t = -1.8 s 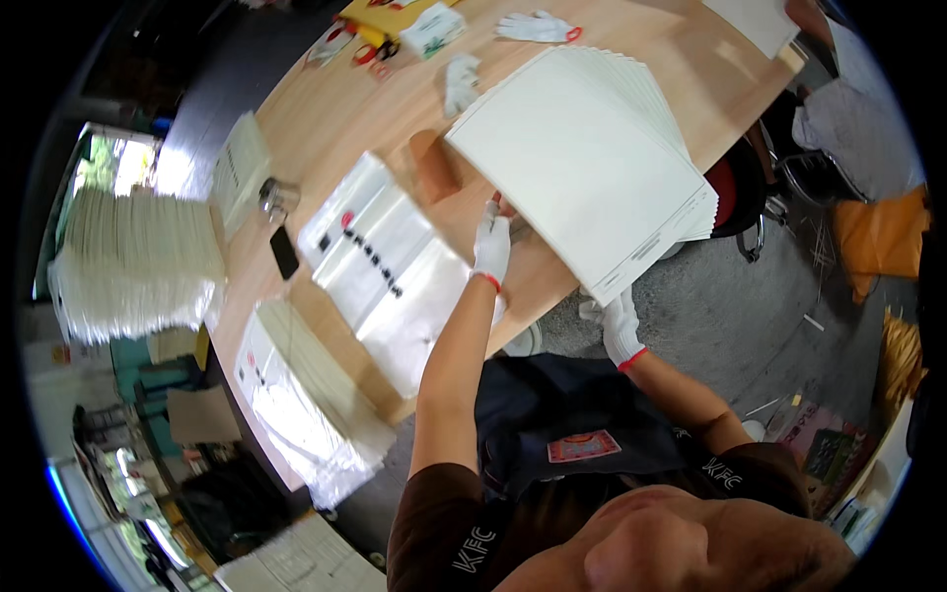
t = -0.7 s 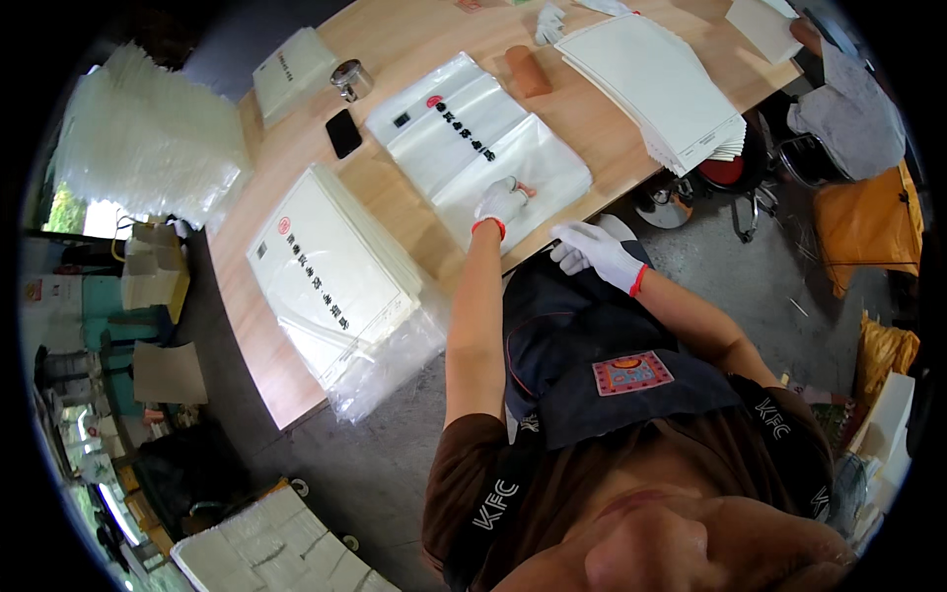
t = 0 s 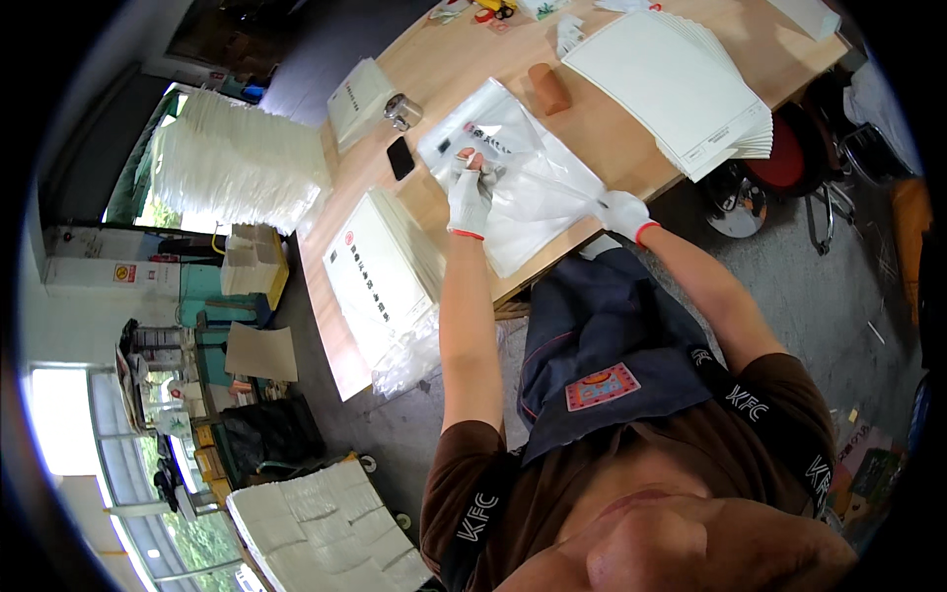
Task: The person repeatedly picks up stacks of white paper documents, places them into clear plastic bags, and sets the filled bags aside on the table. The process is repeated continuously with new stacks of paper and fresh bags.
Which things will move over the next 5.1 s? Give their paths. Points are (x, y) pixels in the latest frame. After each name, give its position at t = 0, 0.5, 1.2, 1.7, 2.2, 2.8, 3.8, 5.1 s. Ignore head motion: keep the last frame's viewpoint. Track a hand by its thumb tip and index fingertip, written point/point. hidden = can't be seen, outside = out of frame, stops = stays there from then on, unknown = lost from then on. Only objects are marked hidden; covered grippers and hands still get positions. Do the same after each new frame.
clear printed plastic bag: (511, 170) (575, 206) (527, 179) (503, 188) (511, 189) (465, 226) (538, 220) (536, 247)
white paper document: (661, 92) (661, 92) (661, 84) (626, 176) (600, 165) (559, 255) (561, 246) (533, 237)
left hand: (474, 156)/(473, 156) (668, 303)/(683, 292) (648, 191)/(643, 176) (587, 212)/(584, 202) (463, 166)/(476, 148) (543, 297)/(559, 286) (588, 302)/(593, 290) (515, 297)/(489, 286)
right hand: (591, 205)/(603, 208) (574, 245)/(576, 235) (698, 171)/(688, 154) (675, 200)/(663, 188) (649, 222)/(653, 203) (586, 253)/(584, 257) (635, 244)/(628, 213) (616, 255)/(610, 249)

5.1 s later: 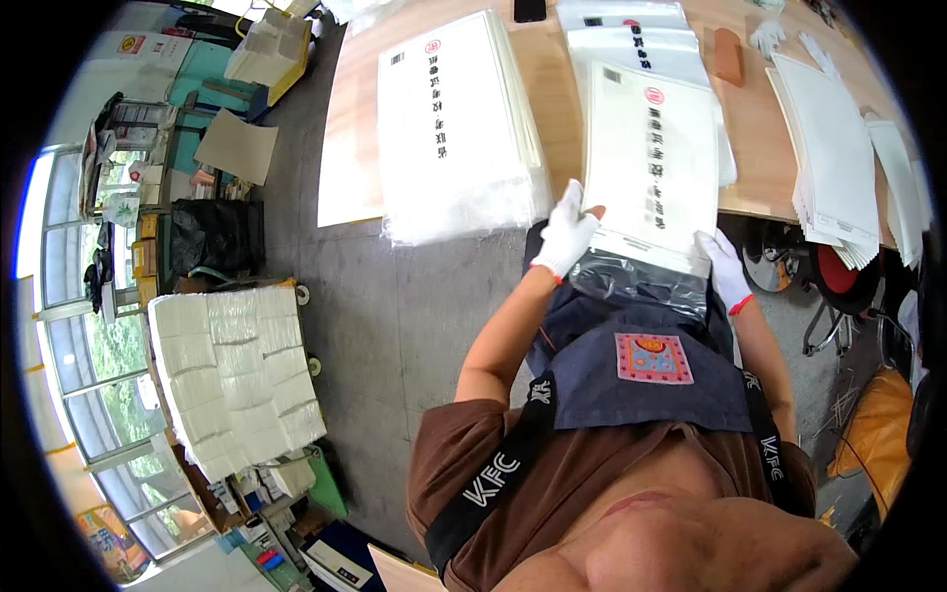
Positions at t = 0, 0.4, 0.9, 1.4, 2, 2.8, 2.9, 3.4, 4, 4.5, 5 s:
stack of empty printed plastic bags: (639, 44) (639, 44) (639, 44) (639, 44) (639, 44) (639, 44) (639, 44) (639, 44) (652, 96) (621, 95) (620, 92)
stack of bagged papers: (459, 130) (459, 130) (459, 130) (459, 130) (459, 130) (459, 130) (459, 130) (444, 121) (427, 124) stops
clear printed plastic bag: (651, 178) (433, 108) (449, 115) (437, 117) (443, 112) (443, 112) (443, 112) (431, 116) (408, 114) stops
white paper document: (651, 166) (431, 90) (451, 104) (439, 104) (443, 98) (443, 98) (443, 98) (431, 102) (409, 102) stops
clear printed plastic bag: (639, 44) (639, 44) (639, 44) (639, 44) (639, 44) (639, 44) (639, 44) (639, 44) (655, 91) (629, 94) (619, 93)
left hand: (597, 209)/(571, 180) (373, 154)/(364, 140) (393, 157)/(407, 157) (379, 160)/(384, 167) (663, 167)/(658, 149) (473, 242)/(479, 235) (390, 244)/(387, 229) (379, 185)/(397, 182) (539, 161)/(540, 120) (578, 168)/(572, 136) (769, 150)/(776, 164)
right hand: (703, 236)/(696, 225) (500, 121)/(526, 138) (491, 121)/(485, 122) (499, 109)/(516, 118) (729, 257)/(722, 248) (606, 145)/(600, 138) (558, 127)/(558, 134) (482, 132)/(512, 129) (694, 103)/(711, 89) (655, 109)/(666, 88) (859, 195)/(872, 199)

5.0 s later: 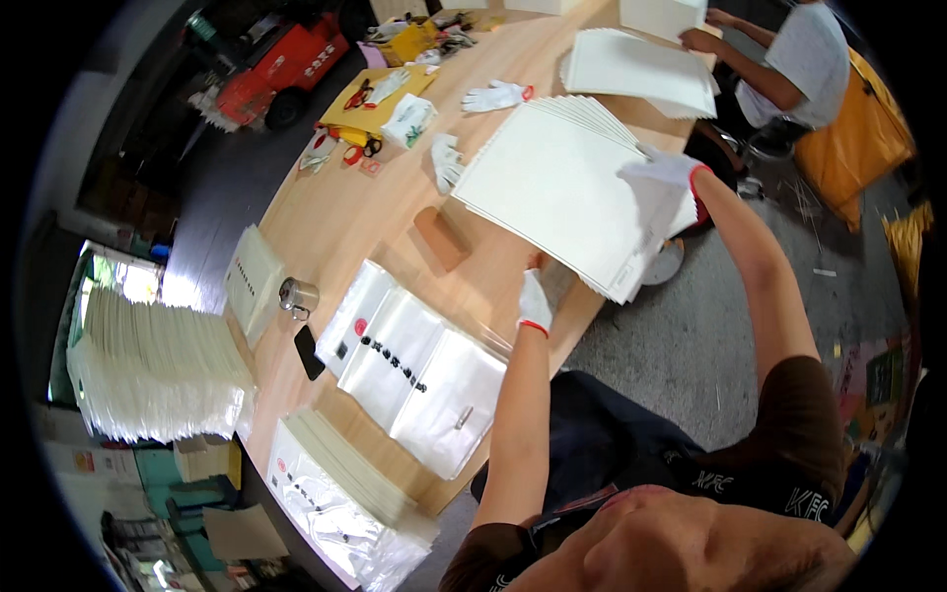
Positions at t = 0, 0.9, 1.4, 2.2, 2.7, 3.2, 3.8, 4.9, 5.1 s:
fanned stack of white papers: (570, 189) (545, 228) (552, 218) stops
clear printed plastic bag: (414, 373) (414, 373) (414, 373) (414, 373) (414, 373) (414, 373) (417, 367) (439, 364) (444, 358)
white paper document: (562, 192) (540, 233) (547, 224) (547, 224) (547, 224) (547, 224) (547, 224) (537, 220) (542, 213)
left hand: (541, 257)/(560, 253) (519, 269)/(509, 258) (496, 531)/(489, 525) (518, 536)/(530, 530) (493, 540)/(504, 536) (472, 420)/(462, 412) (447, 388)/(453, 390) (498, 381)/(497, 370) (522, 359)/(519, 344)
right hand: (627, 174)/(639, 143) (603, 200)/(616, 165) (705, 255)/(701, 252) (672, 447)/(680, 444) (621, 380)/(628, 368) (643, 387)/(646, 375) (479, 411)/(481, 412) (594, 331)/(582, 318) (596, 319)/(585, 305)

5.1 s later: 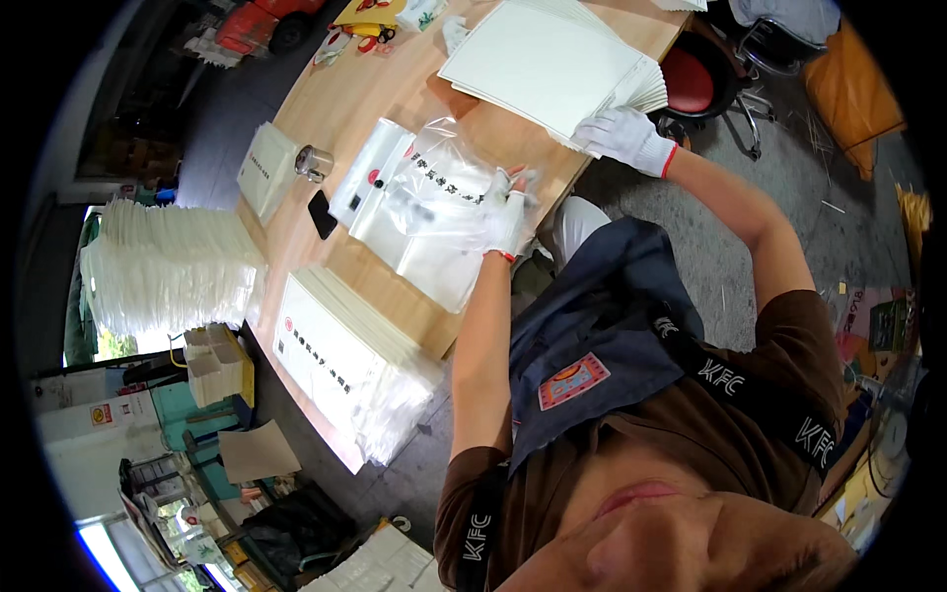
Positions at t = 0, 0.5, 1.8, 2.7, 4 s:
clear printed plastic bag: (451, 182) (441, 203) (441, 211) (506, 288) (336, 360)
white paper document: (542, 68) (553, 169) (490, 210) (502, 281) (327, 351)
left hand: (525, 177)/(522, 168) (502, 202)/(508, 196) (546, 244)/(558, 215) (549, 395)/(541, 405) (357, 423)/(345, 423)
right hand: (593, 144)/(582, 130) (620, 158)/(610, 147) (518, 237)/(502, 221) (631, 312)/(646, 301) (380, 362)/(404, 341)

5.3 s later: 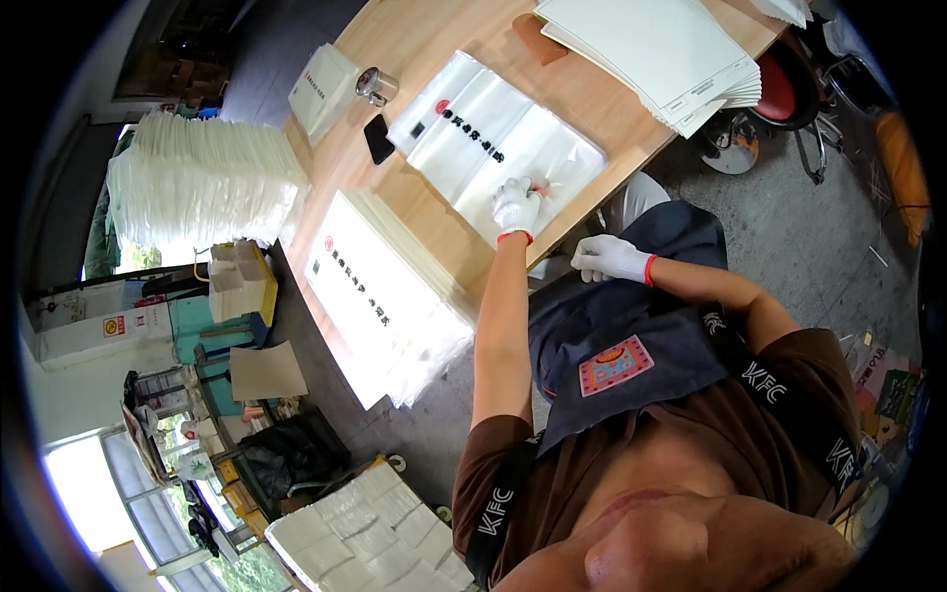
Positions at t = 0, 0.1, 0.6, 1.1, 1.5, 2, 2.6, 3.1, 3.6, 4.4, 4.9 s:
clear printed plastic bag: (496, 151) (497, 147) (496, 153) (536, 155) (458, 166) (524, 157) (531, 175) (465, 168) (467, 192) (464, 178) (517, 158)
white paper document: (651, 55) (651, 55) (651, 55) (651, 55) (646, 40) (649, 98) (633, 141) (576, 184) (539, 167) (573, 195) (572, 211)
left hand: (540, 190)/(533, 189) (537, 184)/(533, 186) (459, 154)/(464, 154) (615, 194)/(625, 178) (526, 162)/(523, 150) (606, 127)/(614, 128) (629, 199)/(599, 147) (456, 164)/(465, 138) (416, 177)/(418, 150) (588, 209)/(593, 194) (588, 233)/(591, 227)
right hand: (575, 259)/(583, 267) (576, 252)/(582, 260) (553, 167)/(561, 172) (523, 175)/(523, 167) (662, 136)/(652, 116) (656, 193)/(652, 171) (655, 170)/(664, 164) (658, 204)/(663, 196) (621, 202)/(623, 191) (604, 191)/(600, 187) (618, 215)/(609, 181)

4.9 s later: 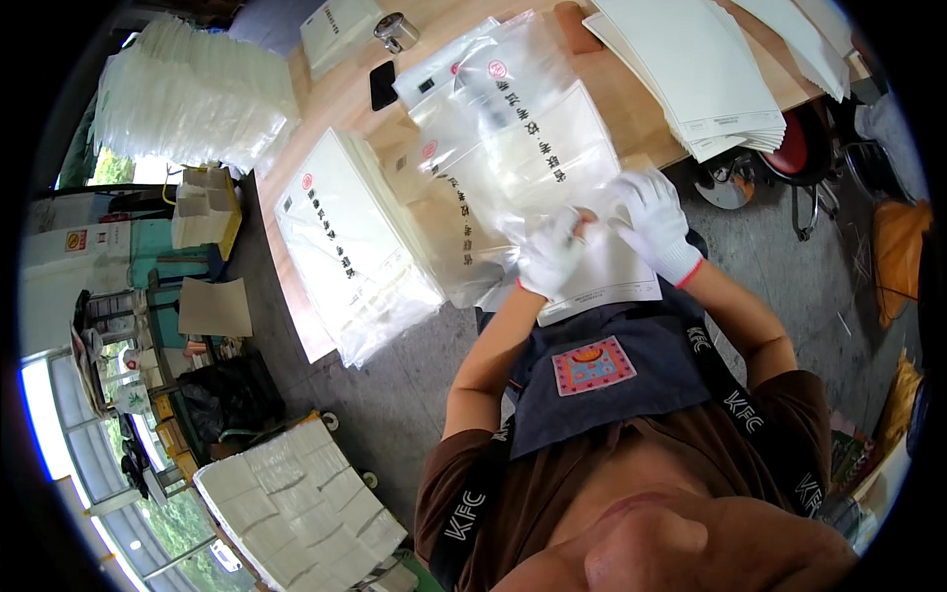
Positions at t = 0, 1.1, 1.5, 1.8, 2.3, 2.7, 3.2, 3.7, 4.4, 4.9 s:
clear printed plastic bag: (530, 133) (573, 217) (567, 204) stops
clear printed plastic bag: (459, 215) (459, 215) (459, 215) (464, 219) (490, 211) (514, 196) (517, 183) (527, 188) (539, 188) (535, 191)
left hand: (581, 226)/(585, 221) (537, 313)/(527, 318) (530, 320)/(525, 318) (486, 309)/(483, 289) (532, 276)/(519, 242) (559, 246)/(549, 230) (559, 238)/(554, 207) (554, 237)/(551, 213) (590, 237)/(587, 235) (573, 225)/(577, 218)
right hand: (615, 216)/(616, 180) (661, 293)/(674, 293) (666, 256)/(666, 264) (547, 276)/(550, 295) (573, 223)/(577, 231) (601, 177)/(611, 187) (593, 196)/(580, 199) (615, 233)/(617, 240) (616, 211)/(613, 223) (615, 229)/(633, 227)

